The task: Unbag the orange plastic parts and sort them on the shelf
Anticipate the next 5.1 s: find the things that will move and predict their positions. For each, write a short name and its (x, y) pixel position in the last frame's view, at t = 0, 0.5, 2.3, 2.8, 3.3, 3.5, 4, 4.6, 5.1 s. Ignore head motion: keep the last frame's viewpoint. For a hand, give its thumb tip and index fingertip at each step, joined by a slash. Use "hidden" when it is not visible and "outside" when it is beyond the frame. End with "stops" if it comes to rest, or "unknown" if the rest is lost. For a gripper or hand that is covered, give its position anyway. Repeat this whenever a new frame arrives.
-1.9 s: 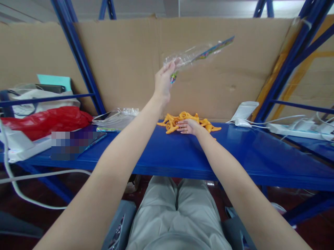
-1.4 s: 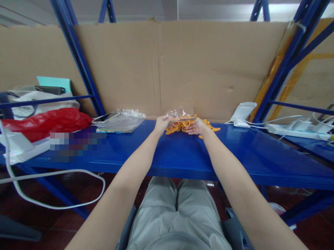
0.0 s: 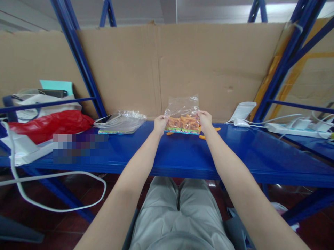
clear plastic bag with colorful header: (183, 115) (183, 120) (185, 126) (182, 128) (184, 126) (185, 128) (183, 126) (183, 125) (203, 97)

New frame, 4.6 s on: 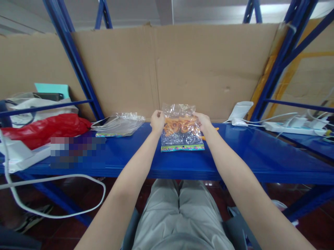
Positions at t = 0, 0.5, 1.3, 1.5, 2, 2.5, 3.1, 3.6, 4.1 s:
clear plastic bag with colorful header: (181, 127) (200, 101) (123, 114) (124, 123) (127, 122) (121, 125) stops
orange T-shaped plastic part: hidden hidden hidden hidden hidden hidden hidden (192, 128) (197, 123)
left hand: (162, 113)/(162, 113) (200, 135)/(206, 114) (122, 125)/(130, 122) (123, 131)/(130, 129) (132, 126)/(131, 126) (156, 116)/(154, 116) (196, 133)/(204, 129) (183, 130)/(188, 122) (184, 134)/(186, 125)
right hand: (192, 113)/(196, 114) (224, 82)/(226, 83) (213, 115)/(211, 112) (214, 122)/(210, 120) (211, 126)/(206, 124) (207, 132)/(202, 130) (196, 130)/(193, 130) (189, 127)/(189, 130) (205, 120)/(204, 120)

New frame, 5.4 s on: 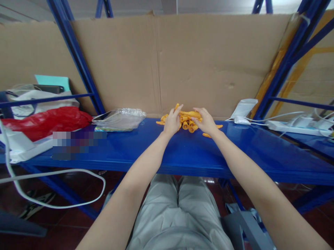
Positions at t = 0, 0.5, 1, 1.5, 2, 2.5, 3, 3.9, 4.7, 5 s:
orange T-shaped plastic part: (180, 111) (182, 113) (183, 116) stops
right hand: (191, 117)/(191, 109) (189, 117)/(189, 120) (190, 121)/(189, 119) (193, 118)/(191, 116) (192, 122)/(191, 118) (192, 122)/(191, 118) (194, 119)/(193, 116) (194, 120)/(193, 118) (192, 120)/(190, 115) (193, 121)/(191, 118)

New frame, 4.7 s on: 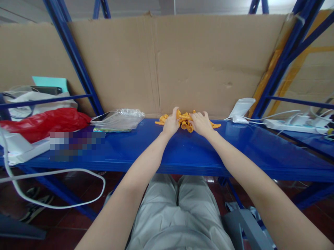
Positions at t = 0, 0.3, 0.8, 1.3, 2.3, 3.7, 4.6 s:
left hand: (176, 120)/(178, 108) (177, 121)/(180, 109) (177, 120)/(178, 108) (178, 121)/(180, 109) (178, 122)/(179, 110) (180, 124)/(179, 113) (178, 123)/(176, 115)
right hand: (190, 120)/(188, 115) (191, 121)/(189, 118) (191, 119)/(189, 115) (192, 120)/(191, 117) (194, 121)/(191, 117) (197, 117)/(193, 116) unknown

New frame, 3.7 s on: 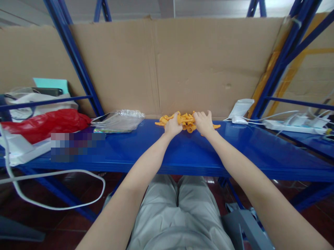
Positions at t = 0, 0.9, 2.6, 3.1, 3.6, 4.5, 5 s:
orange T-shaped plastic part: (193, 118) hidden (221, 120) (215, 119) (209, 118) stops
orange T-shaped plastic part: (180, 119) (177, 118) (177, 118) (177, 117) (177, 118) (179, 116) (188, 111)
left hand: (180, 124)/(178, 113) (178, 124)/(176, 116) (177, 124)/(175, 115) (177, 124)/(175, 115) (177, 125)/(176, 115) (178, 121)/(178, 110) (187, 123)/(186, 127)

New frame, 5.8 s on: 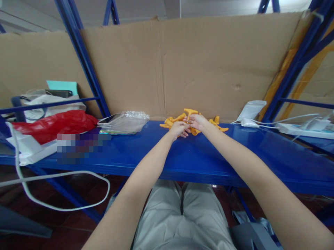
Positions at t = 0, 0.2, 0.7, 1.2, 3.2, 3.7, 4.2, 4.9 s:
orange T-shaped plastic part: (190, 113) (190, 113) (184, 112) hidden hidden (151, 121) stops
left hand: (190, 125)/(189, 127) (188, 124)/(188, 129) (173, 121)/(172, 123) unknown
right hand: (187, 116)/(187, 114) (187, 118)/(188, 115) (185, 118)/(184, 117) (219, 122)/(215, 120) (217, 126)/(209, 124) (216, 126)/(209, 125) (215, 127)/(208, 126) (214, 133)/(211, 131)

